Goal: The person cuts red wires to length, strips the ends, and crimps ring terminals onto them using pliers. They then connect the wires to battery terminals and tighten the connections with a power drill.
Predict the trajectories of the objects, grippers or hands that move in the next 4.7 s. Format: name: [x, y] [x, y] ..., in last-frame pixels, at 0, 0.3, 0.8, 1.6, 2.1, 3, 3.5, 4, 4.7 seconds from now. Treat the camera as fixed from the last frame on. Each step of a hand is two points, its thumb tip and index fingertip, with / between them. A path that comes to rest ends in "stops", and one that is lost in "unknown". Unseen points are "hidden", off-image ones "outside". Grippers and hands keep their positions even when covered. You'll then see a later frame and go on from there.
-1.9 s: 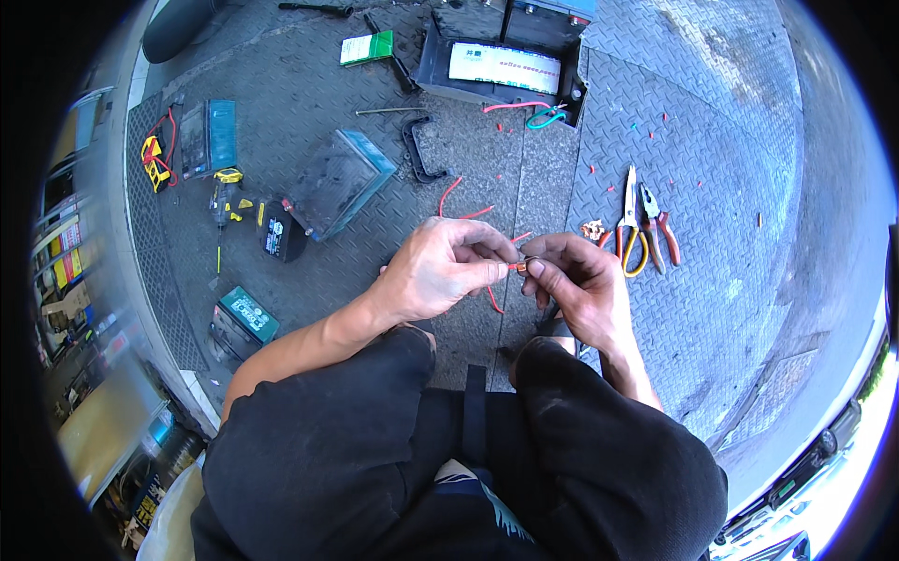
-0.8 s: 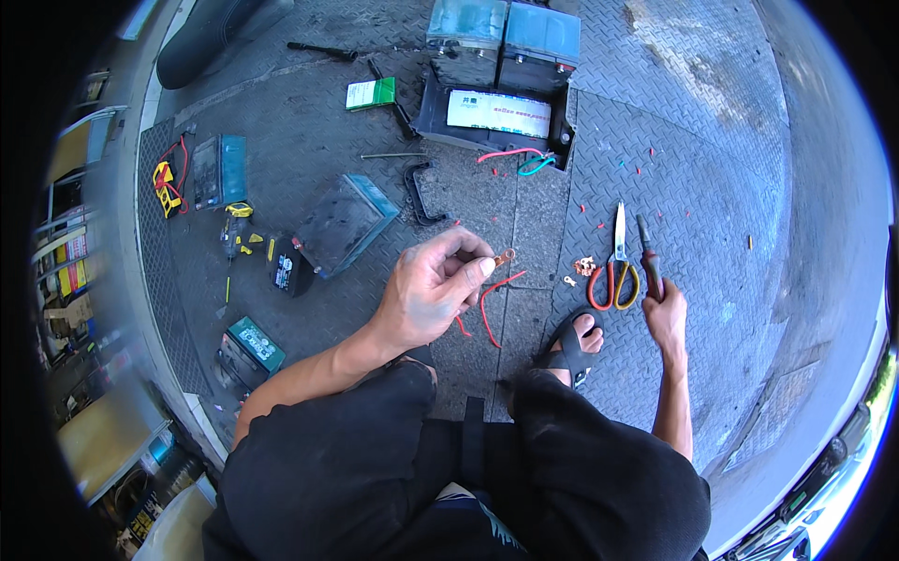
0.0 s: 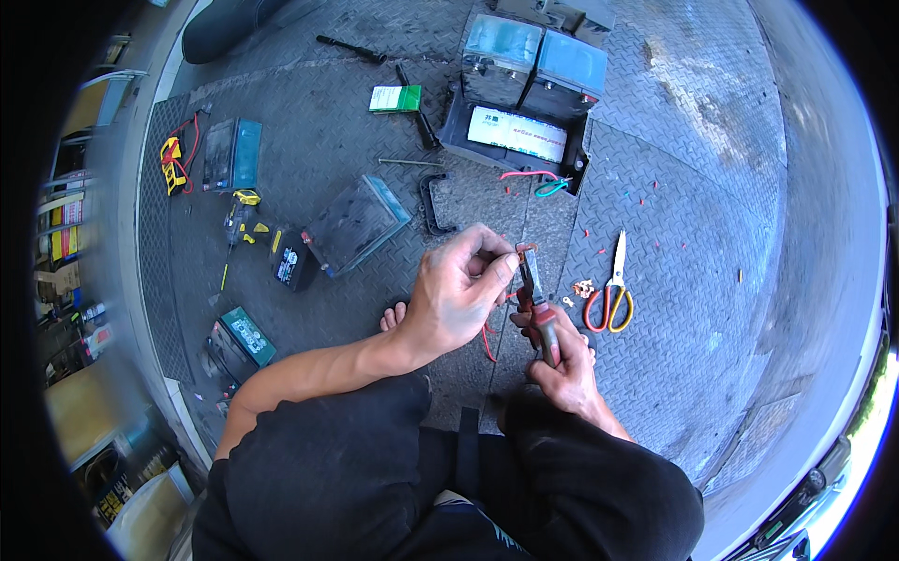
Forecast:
red-handled pliers: [539, 306] [543, 303] [539, 302] [533, 302] [535, 303] [539, 310] [537, 312] [537, 310] [559, 346]
short red wire: hidden hidden [486, 335] hidden hidden [483, 334] [480, 333] [484, 327] [534, 312]
copper ring terminal: [524, 250] [529, 247] [525, 243] [515, 234] [522, 239] [521, 242] [522, 243] [519, 249] [546, 302]
left hand: [510, 261]/[508, 260] [515, 260]/[512, 259] [511, 263]/[507, 260] [501, 251]/[497, 246] [502, 255]/[501, 247] [508, 261]/[509, 258] [509, 262]/[506, 259] [506, 260]/[505, 260] [534, 316]/[534, 309]
right hand: [540, 366]/[519, 319] [543, 363]/[524, 324] [541, 360]/[527, 328] [541, 363]/[525, 330] [539, 363]/[521, 326] [546, 365]/[530, 331] [538, 367]/[530, 342] [543, 359]/[537, 324] [544, 377]/[554, 361]

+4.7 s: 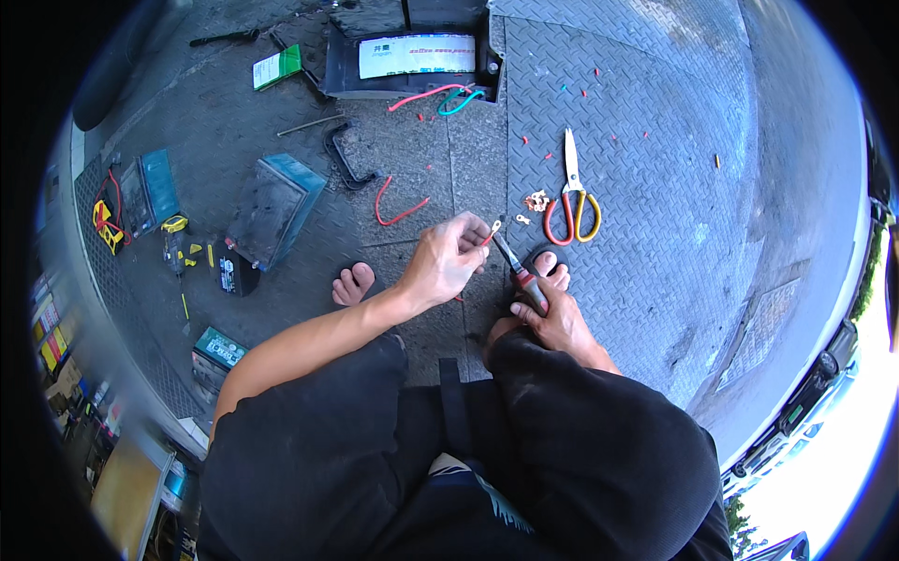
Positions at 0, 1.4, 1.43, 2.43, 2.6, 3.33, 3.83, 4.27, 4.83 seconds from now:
short red wire: [485, 241] [491, 230] [491, 230] [484, 224] [485, 227] [484, 232] [458, 257] [481, 229] [483, 231]
left hand: [486, 247]/[485, 238] [509, 236]/[495, 231] [510, 236]/[495, 230] [481, 233]/[483, 221] stops
right hand: [516, 308]/[524, 287] [531, 306]/[530, 271] [530, 306]/[530, 271] [544, 317]/[534, 267] [543, 317]/[534, 264] [544, 323]/[530, 271] [548, 317]/[533, 274] [545, 319]/[530, 264] [541, 318]/[532, 261]

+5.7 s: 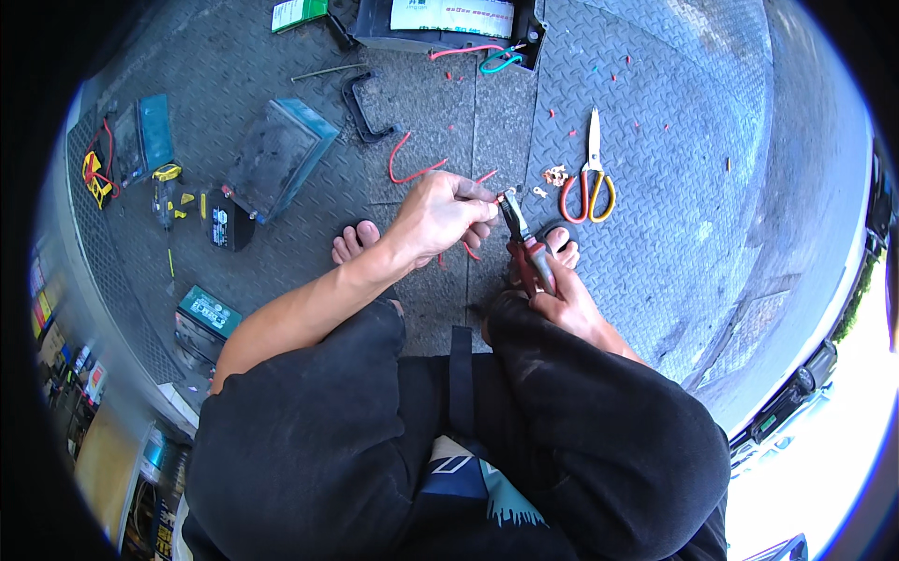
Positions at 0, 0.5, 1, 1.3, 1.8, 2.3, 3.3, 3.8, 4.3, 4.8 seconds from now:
red-handled pliers: [525, 243] [532, 245] [534, 246] [532, 253] [529, 244] [525, 238] [538, 238] [539, 244] [532, 238] [523, 220]
short red wire: [441, 259] [508, 224] [508, 224] [491, 236] [499, 226] [505, 217] [444, 270] [503, 226] [497, 226] [451, 247]
copper ring terminal: [507, 194] [516, 218] [520, 218] hidden hidden hidden hidden hidden hidden hidden
left hand: [493, 209]/[491, 207] [502, 227]/[502, 232] [504, 229]/[506, 232] [520, 213]/[512, 228] [525, 200]/[520, 218] [532, 190]/[527, 208] [508, 221]/[512, 230] [531, 198]/[527, 218] [524, 191]/[527, 208] [497, 202]/[505, 204]
right hand: [537, 297]/[522, 256] [546, 302]/[530, 265] [547, 302]/[535, 261] [545, 299]/[534, 256] [538, 286]/[533, 270] [531, 278]/[534, 257] [541, 297]/[544, 273] [544, 293]/[542, 259] [537, 277]/[539, 249] [533, 273]/[530, 236]

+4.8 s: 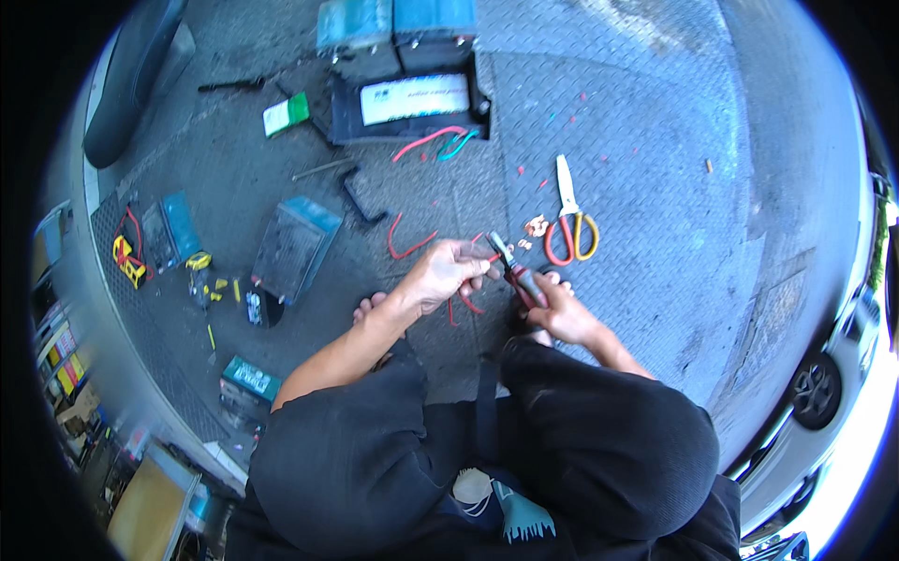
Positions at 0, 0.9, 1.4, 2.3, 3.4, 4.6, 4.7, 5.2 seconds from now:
red-handled pliers: [515, 271] [494, 267] [501, 265] [499, 269] [499, 269] [502, 260] [503, 258] [505, 269]
short red wire: [452, 306] [380, 291] [394, 288] [362, 270] [459, 271] [439, 251] [437, 251] [431, 255]
copper ring terminal: hidden [414, 231] [407, 219] [352, 226] hidden hidden hidden hidden
copper ring terminal: hidden hidden hidden hidden [464, 253] [449, 239] stops
left hand: [486, 261]/[494, 261] [386, 261]/[400, 236] [391, 234]/[406, 226] [422, 298]/[422, 288] [454, 281]/[453, 245] [440, 262]/[436, 246] [439, 260]/[434, 246] [433, 264]/[428, 249]
right hand: [531, 317]/[525, 283] [498, 305]/[501, 289] [510, 298]/[513, 284] [506, 273]/[529, 258] [466, 236]/[458, 248] [498, 301]/[521, 275] [504, 300]/[522, 273] [525, 294]/[509, 270]

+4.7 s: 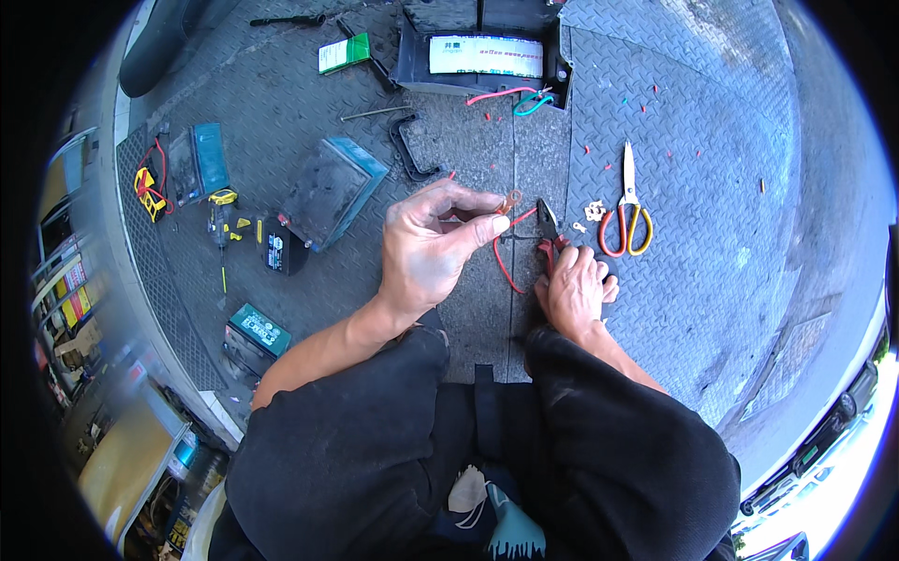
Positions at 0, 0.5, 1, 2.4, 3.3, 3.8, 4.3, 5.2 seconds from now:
red-handled pliers: [551, 240] [559, 248] [568, 260] [562, 259] [561, 257] [559, 273] [555, 263] [564, 286]
short red wire: [500, 210] [497, 210] [522, 206] [523, 202] [512, 207] [405, 206] [518, 213] [532, 229]
copper ring terminal: [511, 201] [512, 196] [541, 195] [539, 191] [530, 190] [532, 209] [531, 200] [543, 223]
left hand: [501, 221]/[497, 204] [498, 220]/[495, 203] [523, 213]/[524, 195] [518, 213]/[523, 189] [516, 219]/[518, 189] [516, 236]/[522, 209] [516, 221]/[519, 199] [541, 246]/[532, 227]
right hand: [545, 284]/[569, 259] [579, 277]/[563, 250] [574, 317]/[546, 265] [570, 316]/[543, 277] [563, 304]/[563, 264] [543, 320]/[555, 296] [552, 306]/[550, 255] [549, 318]/[555, 301]

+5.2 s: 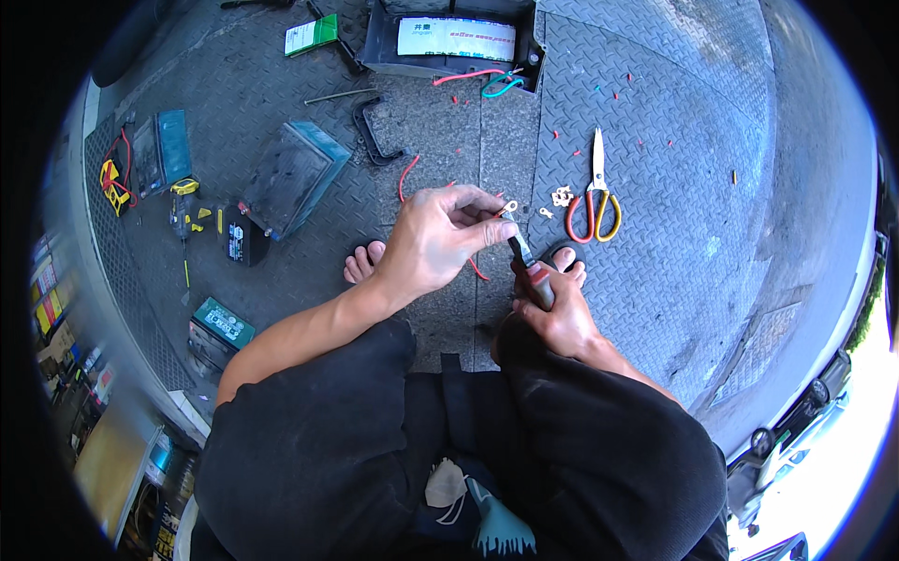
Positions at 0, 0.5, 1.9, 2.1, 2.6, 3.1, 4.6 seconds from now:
short red wire: [499, 215] [419, 247] [404, 229] [396, 221] [407, 227] [397, 231] [433, 239]
copper ring terminal: hidden [411, 231] [396, 208] [382, 191] hidden hidden hidden
copper ring terminal: [510, 208] [512, 226] [518, 210] [517, 210] [515, 207] [514, 213] hidden
left hand: [508, 232]/[498, 212] [511, 241]/[501, 231] [500, 229]/[500, 222] [498, 226]/[497, 214] [498, 227]/[497, 216] [500, 231]/[498, 223] [536, 250]/[525, 246]
right hand: [515, 305]/[521, 288] [529, 309]/[535, 294] [545, 313]/[541, 300] [544, 313]/[544, 297] [538, 312]/[534, 285] [537, 309]/[525, 276] [547, 320]/[546, 290]

